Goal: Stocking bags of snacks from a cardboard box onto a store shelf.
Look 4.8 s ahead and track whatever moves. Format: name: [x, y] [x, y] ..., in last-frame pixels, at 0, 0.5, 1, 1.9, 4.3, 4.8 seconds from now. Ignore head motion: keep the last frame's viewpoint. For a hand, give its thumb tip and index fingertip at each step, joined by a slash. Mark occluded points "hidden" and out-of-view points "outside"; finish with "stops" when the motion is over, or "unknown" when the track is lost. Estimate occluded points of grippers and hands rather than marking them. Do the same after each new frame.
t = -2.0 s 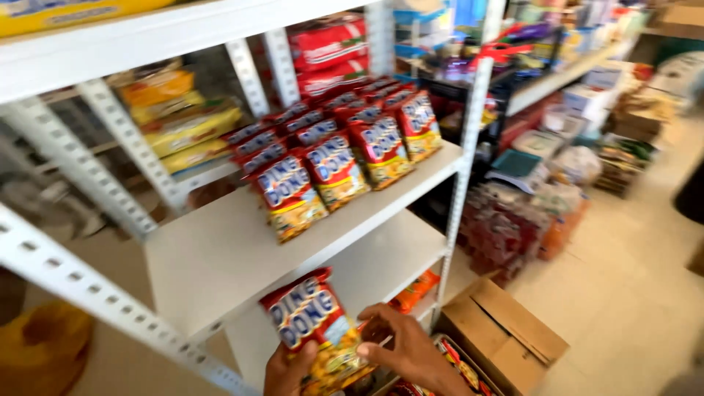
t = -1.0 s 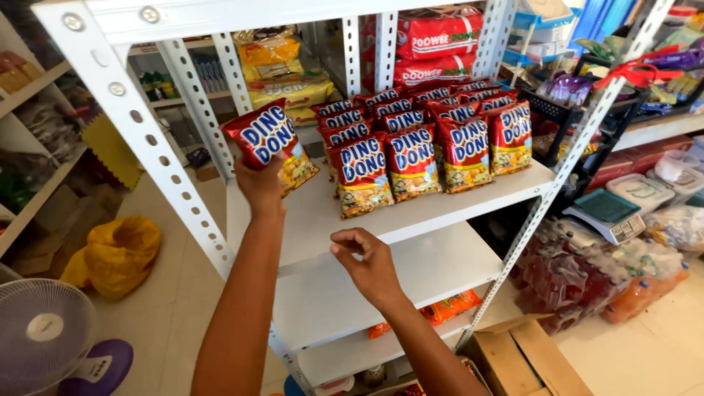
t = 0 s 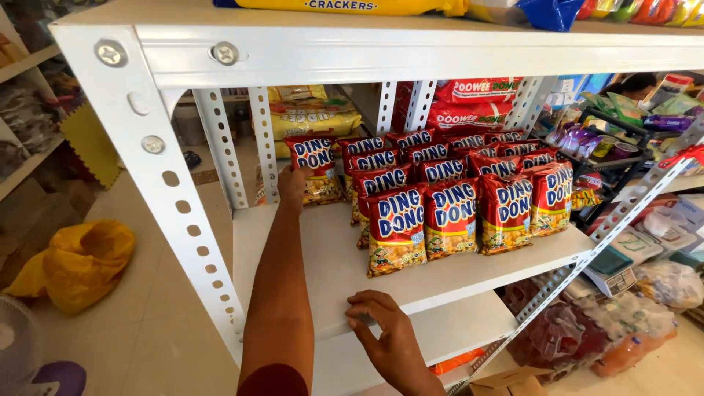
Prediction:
red Ding Dong snack bag: [315, 168] [316, 171] [317, 170] [340, 184] stops
left hand: [311, 170]/[305, 167] [309, 172]/[305, 167] [311, 170]/[290, 164] [369, 261]/[350, 226] unknown
right hand: [351, 323]/[351, 314] [354, 324]/[354, 315] [355, 321]/[354, 313] [423, 368]/[425, 362] outside outside

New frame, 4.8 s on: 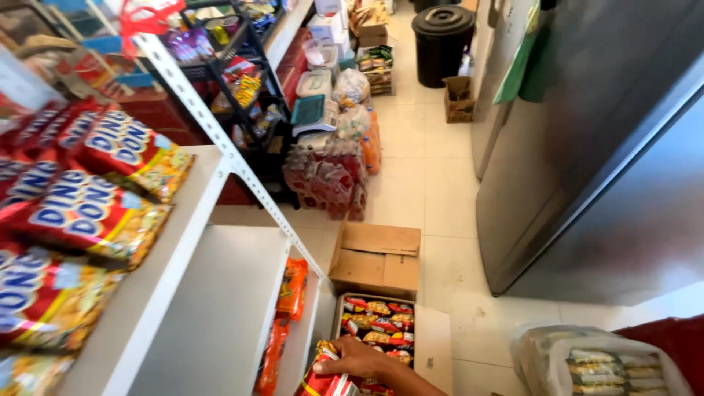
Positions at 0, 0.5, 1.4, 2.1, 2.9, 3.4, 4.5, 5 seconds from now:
red Ding Dong snack bag: [327, 376] outside outside outside outside outside outside outside
right hand: [318, 367]/[322, 367] outside [258, 326]/[263, 346] [249, 332]/[258, 353] outside outside [218, 390]/[207, 372] outside

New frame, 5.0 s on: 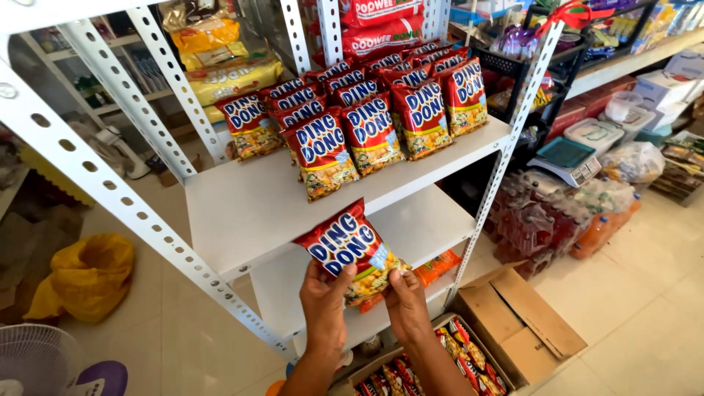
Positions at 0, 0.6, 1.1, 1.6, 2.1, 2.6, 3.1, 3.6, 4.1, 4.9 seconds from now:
red Ding Dong snack bag: [352, 253] [227, 137] [240, 126] [254, 129] [255, 130] [256, 131] [256, 143] [256, 143] hidden hidden
red Ding Dong snack bag: hidden hidden hidden hidden hidden hidden hidden hidden [460, 346] outside
left hand: [351, 266]/[335, 250] [232, 141]/[204, 140] [237, 125]/[218, 123] [248, 132]/[236, 128] [233, 134]/[227, 138] [227, 121]/[240, 138] [201, 128]/[198, 125] [375, 309]/[373, 290] [401, 391]/[403, 387] outside
right hand: [397, 269]/[385, 258] [330, 259]/[322, 262] [260, 214]/[265, 179] [262, 183]/[275, 150] [268, 181]/[278, 152] [272, 184]/[278, 152] [295, 236]/[279, 210] [395, 299]/[396, 297] [480, 382]/[475, 381] outside

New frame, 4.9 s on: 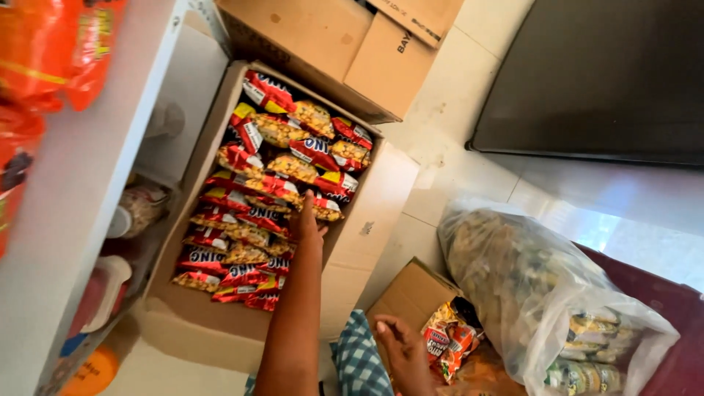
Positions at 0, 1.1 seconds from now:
red Ding Dong snack bag: [319, 206] outside
left hand: [310, 193]/[301, 210] outside
right hand: [381, 326]/[376, 320] outside

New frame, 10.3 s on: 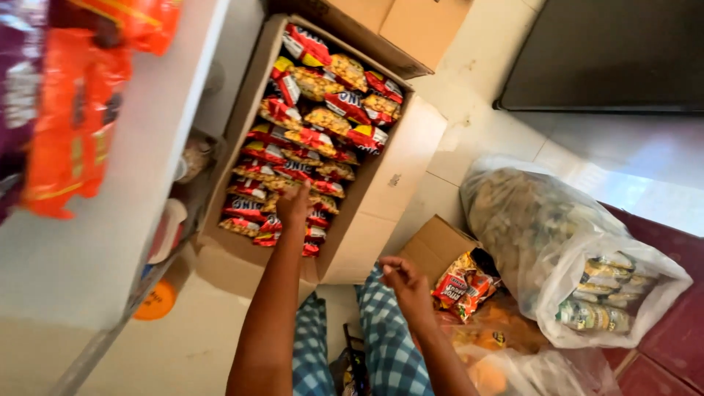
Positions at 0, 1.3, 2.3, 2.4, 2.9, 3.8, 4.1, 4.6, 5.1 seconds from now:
left hand: [309, 182]/[308, 190] [314, 279]/[290, 254] unknown
right hand: [387, 268]/[382, 263] [366, 263]/[361, 248] unknown

